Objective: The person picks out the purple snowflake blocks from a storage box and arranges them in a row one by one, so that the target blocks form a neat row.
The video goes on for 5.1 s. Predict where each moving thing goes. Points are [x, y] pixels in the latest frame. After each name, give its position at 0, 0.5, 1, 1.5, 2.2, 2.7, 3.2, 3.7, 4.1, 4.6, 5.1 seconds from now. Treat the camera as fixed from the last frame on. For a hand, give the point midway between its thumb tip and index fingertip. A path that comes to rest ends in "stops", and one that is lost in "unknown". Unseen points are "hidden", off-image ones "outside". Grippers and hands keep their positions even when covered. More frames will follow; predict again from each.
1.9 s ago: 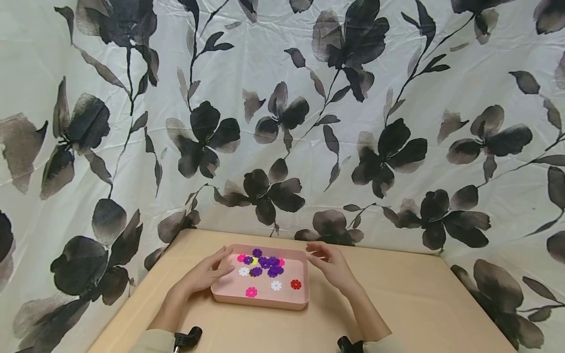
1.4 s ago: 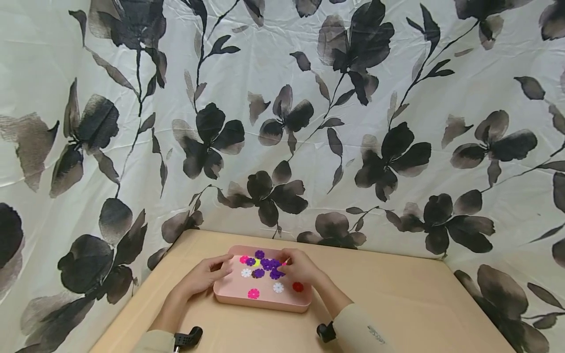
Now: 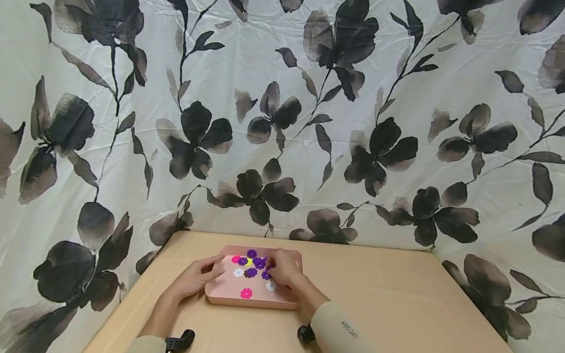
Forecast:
purple snowflake block: [267, 261] [285, 256] [306, 250] [317, 255] [321, 265] [319, 274] stops
right hand: [264, 271] [274, 263] [306, 252] [317, 256] [321, 266] [318, 275] [315, 277] [310, 264] [282, 260] [271, 271] [273, 274]

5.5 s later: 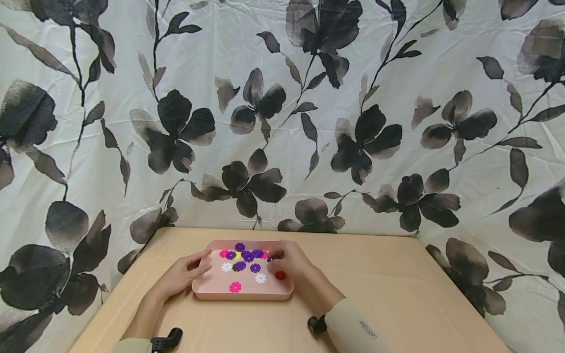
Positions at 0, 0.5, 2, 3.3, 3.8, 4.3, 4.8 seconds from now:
purple snowflake block: [270, 259] [279, 255] [313, 265] stops
right hand: [265, 263] [278, 255] [312, 267] [263, 257] [249, 272] [249, 274] [254, 269]

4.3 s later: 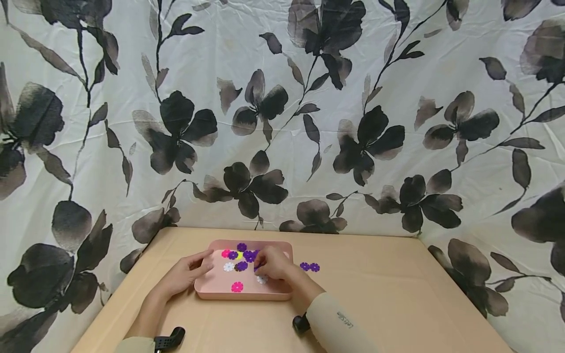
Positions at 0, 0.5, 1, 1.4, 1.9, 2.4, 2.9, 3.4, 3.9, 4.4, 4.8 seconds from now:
purple snowflake block: [257, 267] [268, 263] [280, 259] [291, 259] [314, 248] [324, 257] [325, 265] [324, 265] [325, 265] [329, 259] [329, 259]
right hand: [252, 273] [257, 268] [277, 260] [290, 261] [313, 250] [324, 259] [325, 267] [324, 268] [325, 266] [312, 251] [282, 251]

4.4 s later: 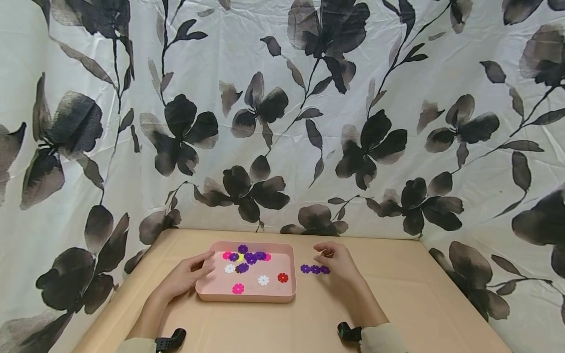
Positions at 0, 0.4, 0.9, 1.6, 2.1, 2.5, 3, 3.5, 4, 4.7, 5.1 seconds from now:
purple snowflake block: [243, 268] [243, 268] [243, 268] [243, 268] [244, 266] [247, 263] [250, 260] [260, 253] [280, 249] [306, 243] [316, 244]
right hand: [312, 255] [282, 254] [263, 254] [248, 262] [243, 271] [248, 271] [250, 270] [258, 256] [280, 252] [307, 244] [317, 245]

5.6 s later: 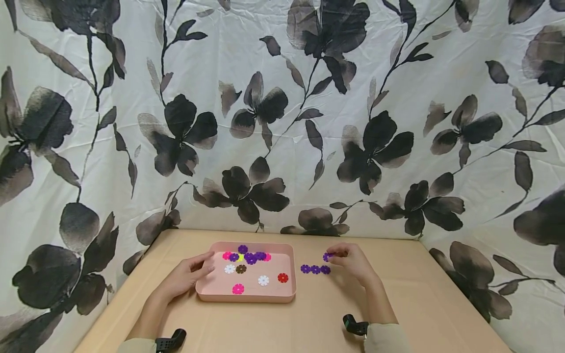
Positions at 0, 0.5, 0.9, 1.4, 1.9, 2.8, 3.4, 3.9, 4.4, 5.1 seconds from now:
purple snowflake block: [327, 257] [336, 264] [336, 268] stops
right hand: [328, 258] [336, 265] [336, 270] [335, 271] [335, 270] [304, 254] [267, 255] [256, 256] [254, 261] [255, 265]

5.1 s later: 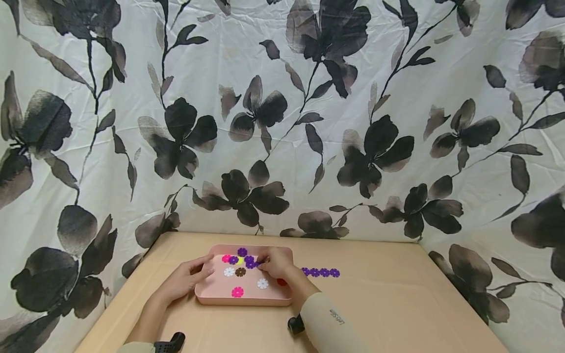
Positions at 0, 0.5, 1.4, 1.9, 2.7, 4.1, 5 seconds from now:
purple snowflake block: [260, 263] [260, 263] [284, 258] [307, 254] [331, 262] [344, 276] [344, 277]
right hand: [255, 267] [256, 269] [281, 258] [306, 257] [331, 263] [345, 278] [342, 269]

